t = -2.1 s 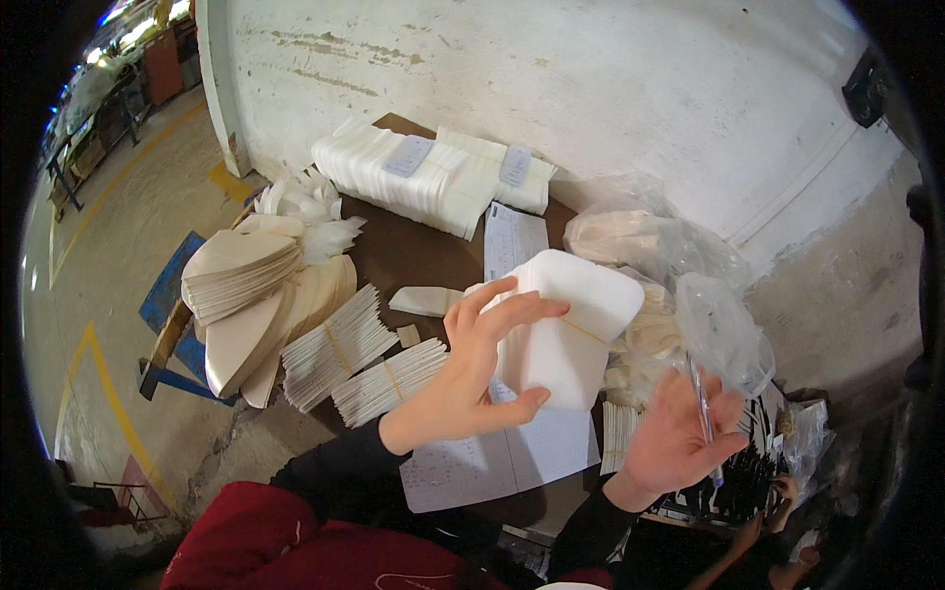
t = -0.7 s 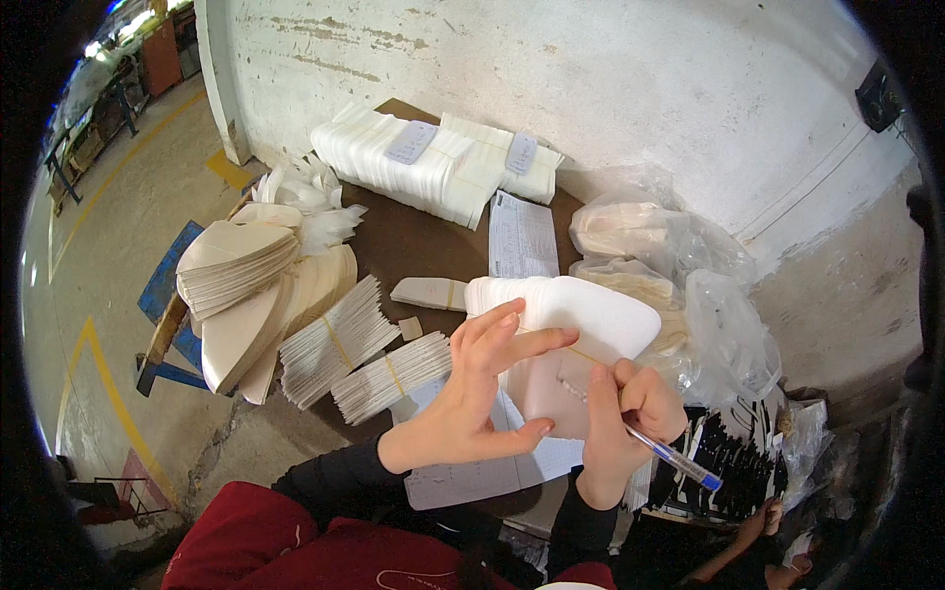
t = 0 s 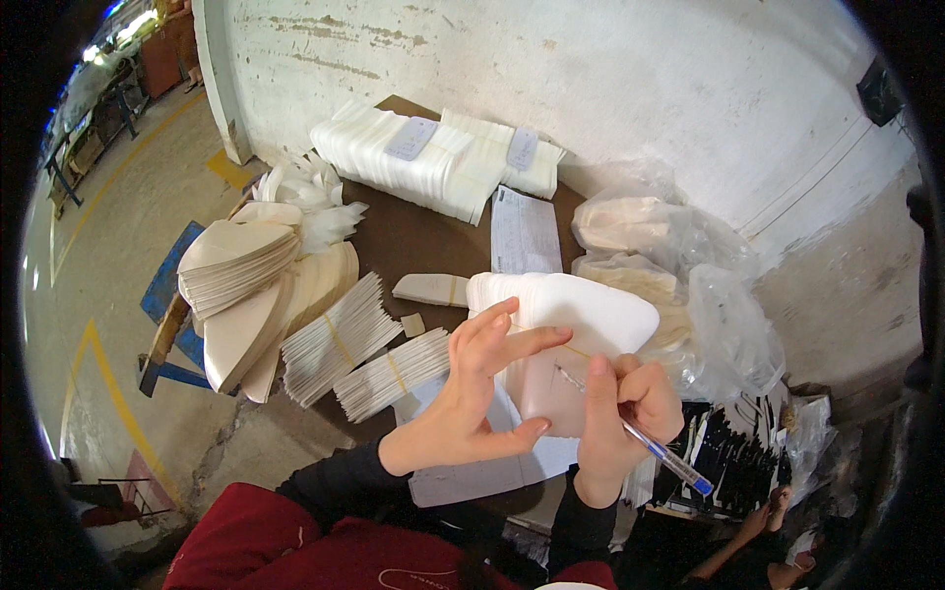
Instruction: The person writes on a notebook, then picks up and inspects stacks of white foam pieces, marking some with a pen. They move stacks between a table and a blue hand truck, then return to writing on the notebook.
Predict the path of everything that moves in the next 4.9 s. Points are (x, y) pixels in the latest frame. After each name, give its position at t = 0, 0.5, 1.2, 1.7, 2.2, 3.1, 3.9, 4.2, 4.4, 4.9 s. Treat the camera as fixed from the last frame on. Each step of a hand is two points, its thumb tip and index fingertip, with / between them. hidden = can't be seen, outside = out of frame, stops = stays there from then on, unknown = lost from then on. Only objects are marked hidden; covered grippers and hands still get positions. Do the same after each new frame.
clear ballpoint pen with blue cap: (636, 432) (641, 449) (651, 450) (659, 447) (660, 446) (659, 445) (654, 438) (659, 441) stops
left hand: (536, 420)/(505, 309) (532, 422)/(494, 314) (538, 428)/(508, 319) (534, 427)/(502, 318) (534, 427)/(499, 319) (530, 428)/(499, 322) (531, 428)/(498, 322) (529, 428)/(497, 322) (527, 427)/(493, 321) (523, 426)/(489, 320)
right hand: (591, 361)/(617, 412) (580, 417)/(613, 420) (574, 405)/(621, 418) (591, 403)/(629, 418) (588, 403)/(626, 417) (592, 402)/(622, 420) (592, 393)/(620, 416) (588, 402)/(618, 418) (585, 397)/(611, 414) (586, 405)/(610, 428)

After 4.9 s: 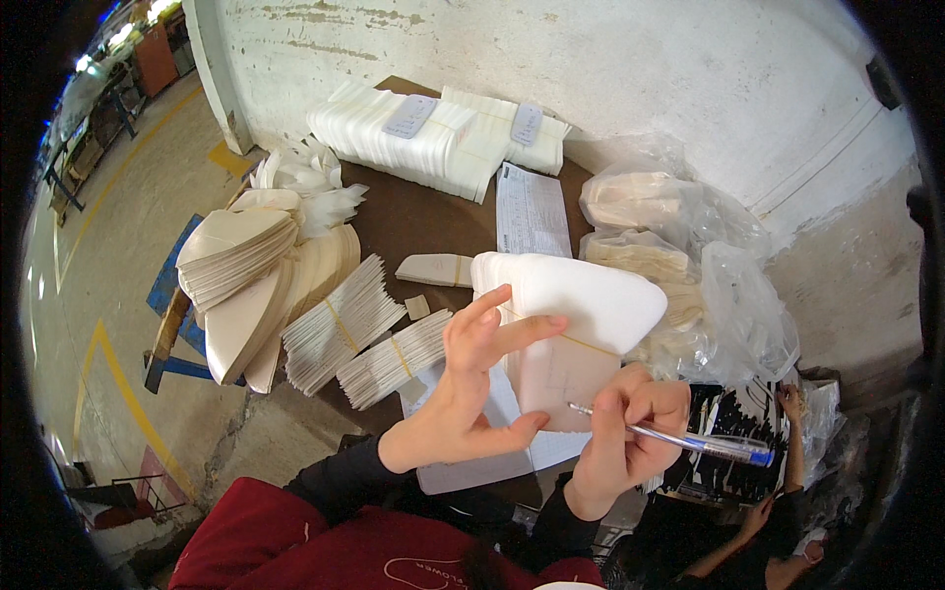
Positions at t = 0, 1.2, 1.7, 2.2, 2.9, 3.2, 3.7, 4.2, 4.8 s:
clear ballpoint pen with blue cap: (670, 435) (670, 432) (661, 437) (660, 438) (662, 464) (655, 451) (656, 460) (659, 470) (651, 463)
right hand: (597, 391)/(622, 416) (619, 375)/(639, 402) (600, 377)/(627, 407) (600, 377)/(626, 407) (603, 398)/(624, 432) (599, 381)/(619, 415) (595, 393)/(618, 420) (599, 406)/(615, 438) (592, 397)/(609, 422)

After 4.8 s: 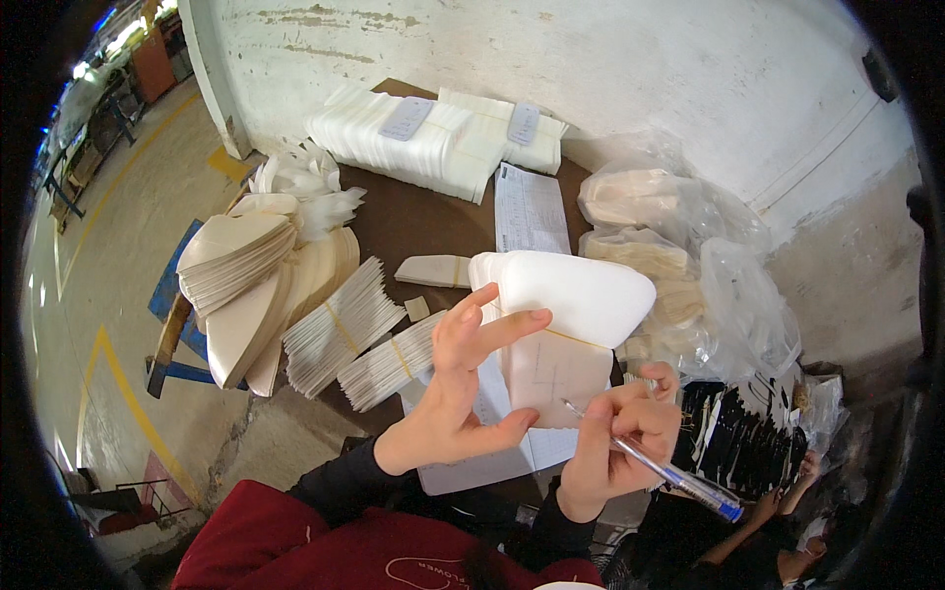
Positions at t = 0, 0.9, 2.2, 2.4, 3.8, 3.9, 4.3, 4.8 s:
clear ballpoint pen with blue cap: (653, 463) (618, 420) (575, 414) (590, 405) stops
rubber-banded stack of white foam pieces: (563, 327) (515, 292) (469, 295) (483, 316) (546, 260) stops
left hand: (531, 409)/(477, 297) (463, 386)/(442, 277) (406, 336)/(428, 306) (397, 324)/(441, 303) (461, 173)/(425, 120) (451, 165)/(409, 115) (432, 163)/(386, 117) (382, 120)/(383, 142)
right hand: (593, 396)/(610, 422) (621, 386)/(630, 377) (592, 395)/(597, 383) (591, 396)/(597, 382) (581, 400)/(587, 394) stops

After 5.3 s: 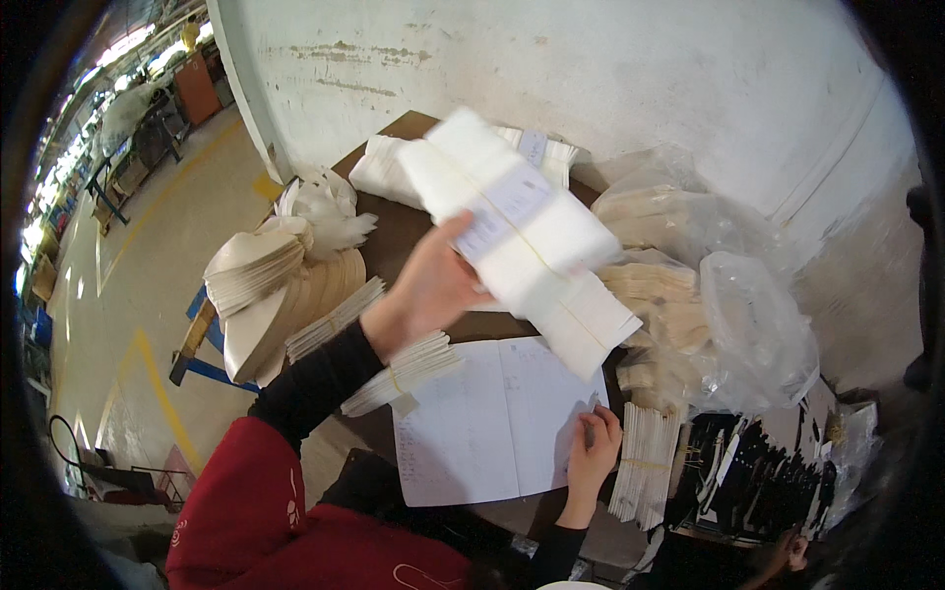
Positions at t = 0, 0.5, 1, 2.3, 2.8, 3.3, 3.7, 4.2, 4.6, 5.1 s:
clear ballpoint pen with blue cap: (589, 428) (591, 427) (590, 427) (597, 425) (620, 456) (784, 488) (625, 443) (564, 407) (539, 413) (534, 419)
white foam stack with paper label: (505, 209) (562, 263) stops
rubber-banded stack of white foam pieces: (384, 170) (384, 170) (430, 174) (386, 61) (360, 275) (514, 437) (163, 387) (213, 346) (260, 339) (280, 343)
left hand: (466, 214)/(500, 219) (513, 258)/(491, 261) (410, 176)/(407, 199) (368, 151)/(321, 94) (435, 390)/(412, 310) (483, 456)/(495, 381) (449, 488)/(455, 368) (438, 464)/(451, 380) (436, 457)/(440, 377) (434, 465)/(444, 380)
right hand: (582, 427)/(586, 418) (583, 427)/(589, 419) (582, 427)/(587, 419) (591, 429)/(595, 418) (636, 457)/(652, 442) (796, 509)/(763, 502) (506, 403)/(559, 404) (454, 380)/(519, 412) (453, 376)/(506, 409) (453, 384)/(500, 414)

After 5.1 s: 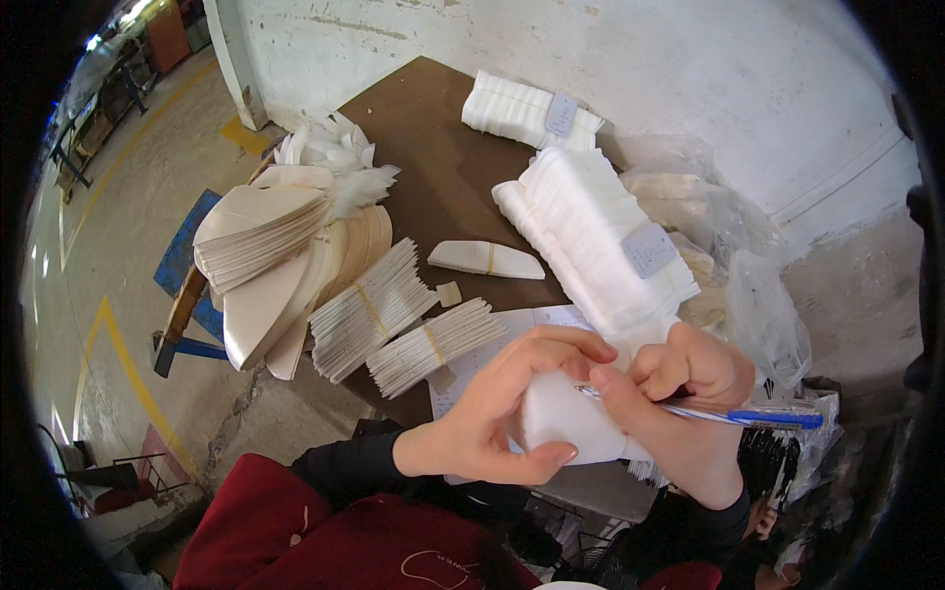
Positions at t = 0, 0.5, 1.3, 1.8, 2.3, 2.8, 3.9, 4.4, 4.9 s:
clear ballpoint pen with blue cap: (698, 412) (704, 415) (699, 423) (699, 433) (706, 435) (706, 432) (703, 438) (712, 428) (707, 409)
right hand: (601, 381)/(669, 410) (601, 387)/(670, 415) (593, 391)/(660, 421) (591, 400)/(659, 426) (592, 412)/(657, 434) (600, 403)/(659, 429) (597, 400)/(659, 430) (610, 385)/(667, 420) (607, 371)/(665, 405)

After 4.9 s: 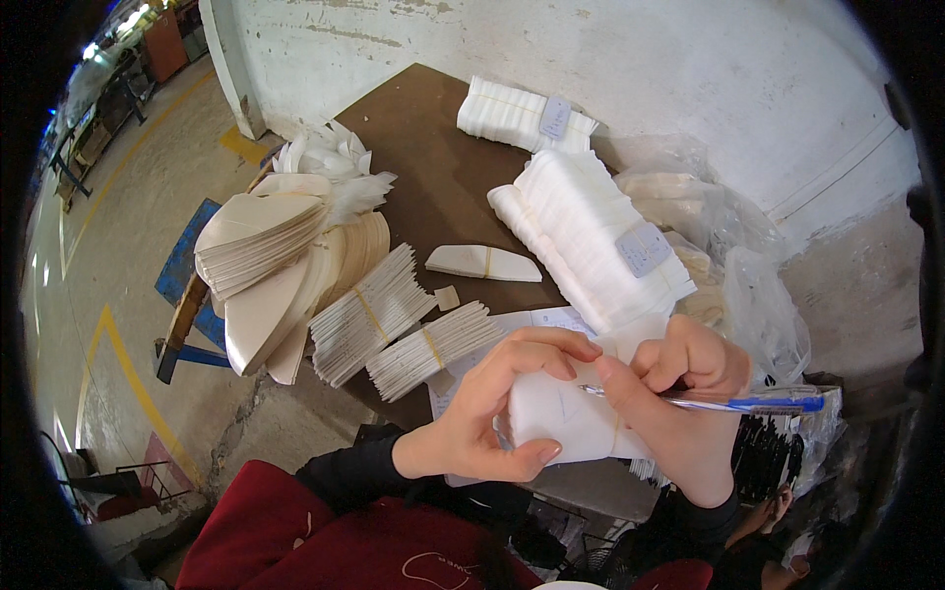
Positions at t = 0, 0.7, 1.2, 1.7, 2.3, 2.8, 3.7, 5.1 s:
clear ballpoint pen with blue cap: (701, 403) (708, 408) (704, 404) (708, 414) (714, 416) (714, 408) (718, 406) (730, 407)
right hand: (600, 368)/(660, 400) (606, 373)/(664, 406) (606, 370)/(668, 404) (606, 376)/(667, 409) (614, 382)/(672, 415) (611, 366)/(672, 404) (619, 359)/(673, 395) (635, 363)/(685, 400)

